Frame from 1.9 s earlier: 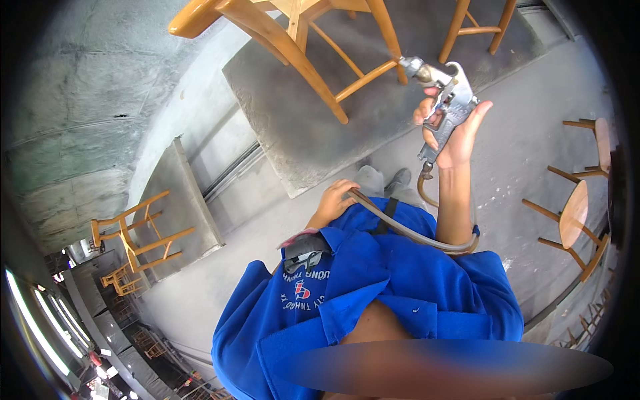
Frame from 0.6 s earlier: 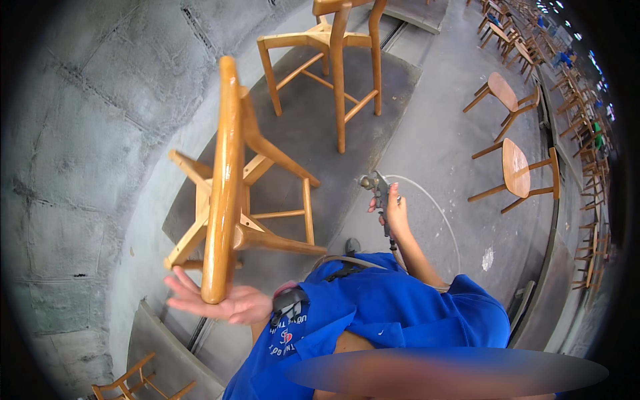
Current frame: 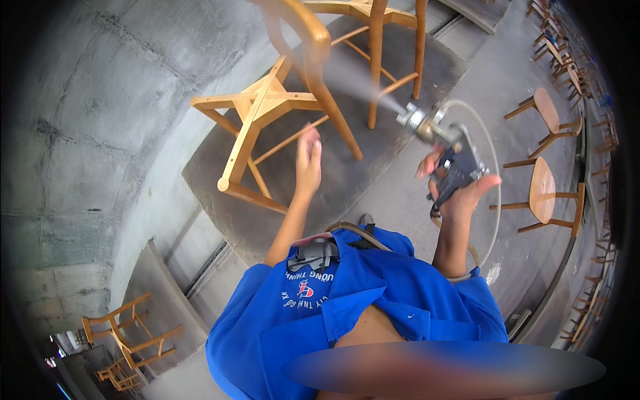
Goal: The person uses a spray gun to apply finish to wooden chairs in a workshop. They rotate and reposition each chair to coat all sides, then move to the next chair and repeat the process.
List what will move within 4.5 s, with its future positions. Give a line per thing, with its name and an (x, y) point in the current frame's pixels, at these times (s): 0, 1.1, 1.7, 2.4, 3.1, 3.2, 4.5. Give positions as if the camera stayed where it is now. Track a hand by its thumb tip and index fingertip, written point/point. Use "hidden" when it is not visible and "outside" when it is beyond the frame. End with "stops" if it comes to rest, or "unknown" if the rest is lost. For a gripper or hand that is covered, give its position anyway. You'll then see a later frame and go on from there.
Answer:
metal spray gun: (452, 158) (341, 196) (344, 195) (323, 229) (324, 212) (332, 215) (391, 246)
translucent spray gun hoses: (368, 237) (365, 292) (354, 304) (330, 295) (306, 328) (307, 328) (360, 314)
wooden chair frame: (268, 108) (268, 108) (268, 108) (268, 108) (240, 162) (242, 159) (241, 131)
left hand: (316, 143)/(309, 127) (299, 278)/(299, 275) (296, 292)/(295, 288) (276, 299)/(280, 298) (223, 237)/(224, 221) (214, 223)/(214, 206) (299, 119)/(289, 105)
right hand: (506, 181)/(433, 140) (346, 190)/(341, 206) (363, 182)/(337, 197) (335, 213)/(322, 228) (329, 223)/(320, 214) (337, 226)/(327, 216) (410, 244)/(386, 242)

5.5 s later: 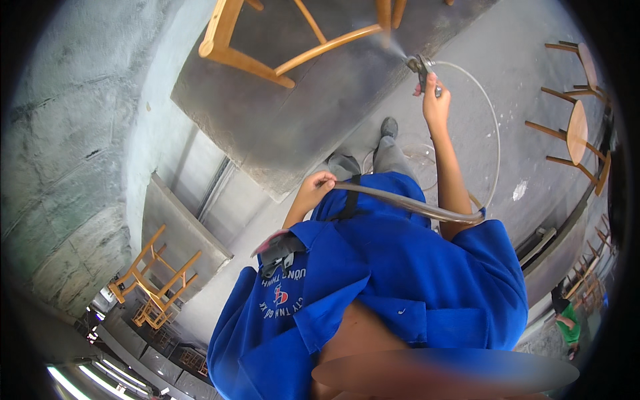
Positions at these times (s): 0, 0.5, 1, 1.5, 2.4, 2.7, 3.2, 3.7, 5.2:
metal spray gun: (422, 73) (364, 113) (324, 114) (260, 87) (336, 70) (353, 38) (311, 19) (357, 17) outside
translucent spray gun hoses: (415, 206) (341, 230) (318, 186) (305, 243) (344, 196) (353, 179) (325, 156) (325, 144) (303, 192)
left hand: (333, 179)/(335, 181) (289, 197)/(297, 189) (260, 208)/(267, 200) (256, 198)/(272, 179) (265, 182)/(278, 165) (273, 177)/(277, 165) (255, 169)/(271, 159) (248, 181)/(252, 172) (252, 170)/(258, 156)
right hand: (428, 73)/(418, 86) (408, 113)/(343, 109) (328, 98)/(321, 112) (258, 109)/(270, 98) (326, 67)/(336, 75) (338, 40)/(349, 50) (300, 21)/(309, 33) (353, 5)/(351, 12) (239, 2)/outside

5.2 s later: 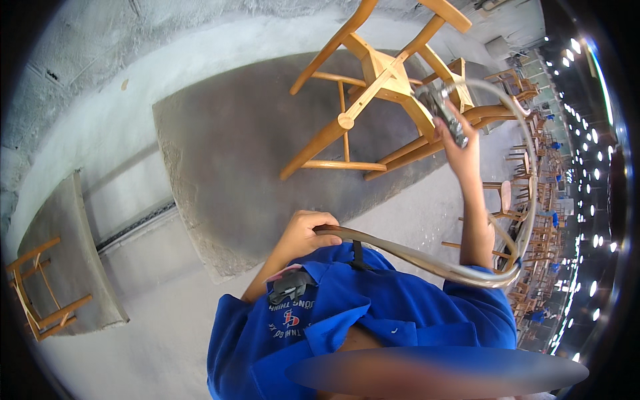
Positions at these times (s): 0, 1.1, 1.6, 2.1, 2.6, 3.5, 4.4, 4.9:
metal spray gun: (440, 108) (507, 50) (506, 22) (490, 156) (404, 229) (454, 215) (465, 281) (468, 242)
translucent spray gun hoses: (425, 262) (446, 218) (475, 201) (455, 292) (417, 306) (398, 334) (472, 300) (448, 238)
wooden chair frame: (460, 90) (460, 90) (460, 90) (460, 90) (460, 90) (460, 90) (461, 102) (479, 144)
left hand: (343, 240)/(334, 229) (351, 222)/(348, 208) (381, 221)/(379, 213) (385, 267)/(385, 251) (377, 318)/(373, 306) (332, 292)/(332, 280) (513, 109)/(509, 98) (523, 144)/(518, 142)
right hand: (432, 121)/(439, 103) (501, 37)/(497, 44) outside (485, 158)/(486, 152) (403, 234)/(404, 222) (440, 223)/(456, 206) (474, 288)/(462, 278) (477, 246)/(464, 242)

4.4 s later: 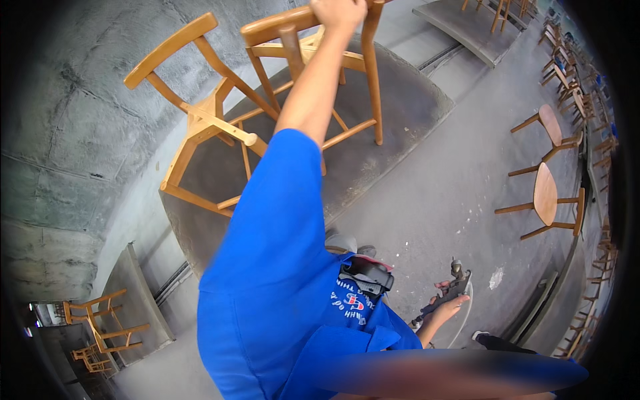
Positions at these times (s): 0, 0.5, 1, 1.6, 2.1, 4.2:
metal spray gun: (453, 286) (454, 222) (489, 145) (449, 40) (445, 82) (443, 130)
translucent spray gun hoses: (467, 315) (409, 226) (435, 169) (453, 81) (443, 99) (510, 111)
wooden chair frame: (320, 55) (377, 81) (363, 61) (354, 63) (339, 68) (305, 63)
left hand: (362, 3)/outside (360, 32)/(356, 37) outside (384, 14)/(380, 29) outside outside/(183, 9)
right hand: (467, 296)/(451, 281) (471, 224)/(451, 223) (505, 138)/(485, 141) (462, 35)/(442, 40) (449, 70)/(441, 82) (458, 132)/(437, 124)

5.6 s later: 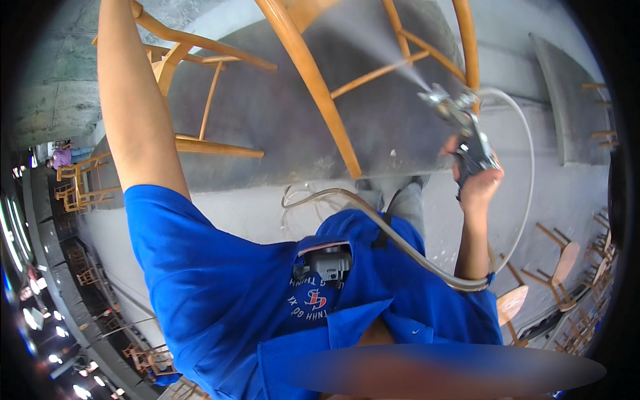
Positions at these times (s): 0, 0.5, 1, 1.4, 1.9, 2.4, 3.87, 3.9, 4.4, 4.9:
metal spray gun: (462, 128) (371, 84) (379, 137) (394, 140) (385, 47) (430, 122) (521, 184) (511, 180) (464, 187) (529, 109)
translucent spray gun hoses: (410, 250) (361, 164) (372, 177) (384, 190) (397, 170) (398, 240) (468, 266) (464, 260) (453, 202) (492, 179)
wooden chair frame: hidden (303, 47) (281, 43) (289, 41) (324, 37) (319, 19) (429, 29) (428, 27) (392, 28) (490, 30)
right hand: (501, 175)/(462, 123) (400, 74)/(364, 75) (400, 131)/(374, 135) (408, 133)/(389, 139) outside (443, 118)/(419, 118) (548, 193)/(513, 178) (537, 184)/(501, 174) (478, 182)/(459, 184) (544, 108)/(527, 98)

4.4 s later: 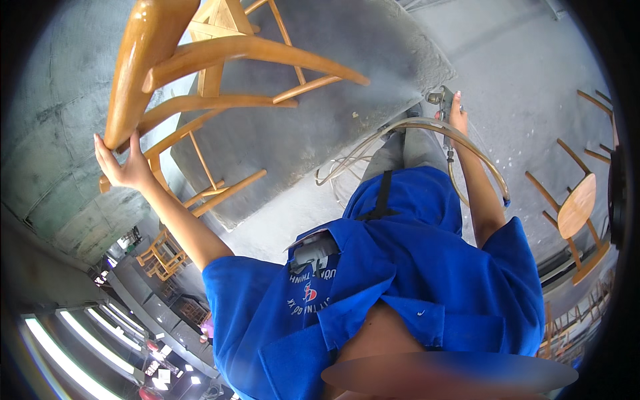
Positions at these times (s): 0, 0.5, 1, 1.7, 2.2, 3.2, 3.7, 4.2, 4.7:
metal spray gun: (444, 105) outside outside (395, 59) (319, 9) (323, 21) (247, 39) (323, 77) outside
translucent spray gun hoses: (440, 128) (423, 105) (407, 56) (403, 119) (339, 77) (341, 123) (318, 102) (332, 106) (303, 60)
wooden chair frame: (220, 55) outside (213, 5) (229, 13) (230, 24) (223, 25) (224, 33) (231, 38) (215, 30)
left hand: (130, 127)/(97, 133) (110, 58)/(61, 53) (89, 51)/(47, 66) (256, 81)/(245, 86) (228, 65)/(220, 79) (237, 76)/(229, 81) (256, 88)/(242, 93) (263, 93)/(247, 98) (271, 102)/(251, 105)
right hand: (456, 92)/(439, 104) outside outside (390, 61)/(390, 51) (318, 11)/(318, 7) (324, 15)/(323, 21) (252, 32)/(246, 39) (326, 66)/(323, 74) outside

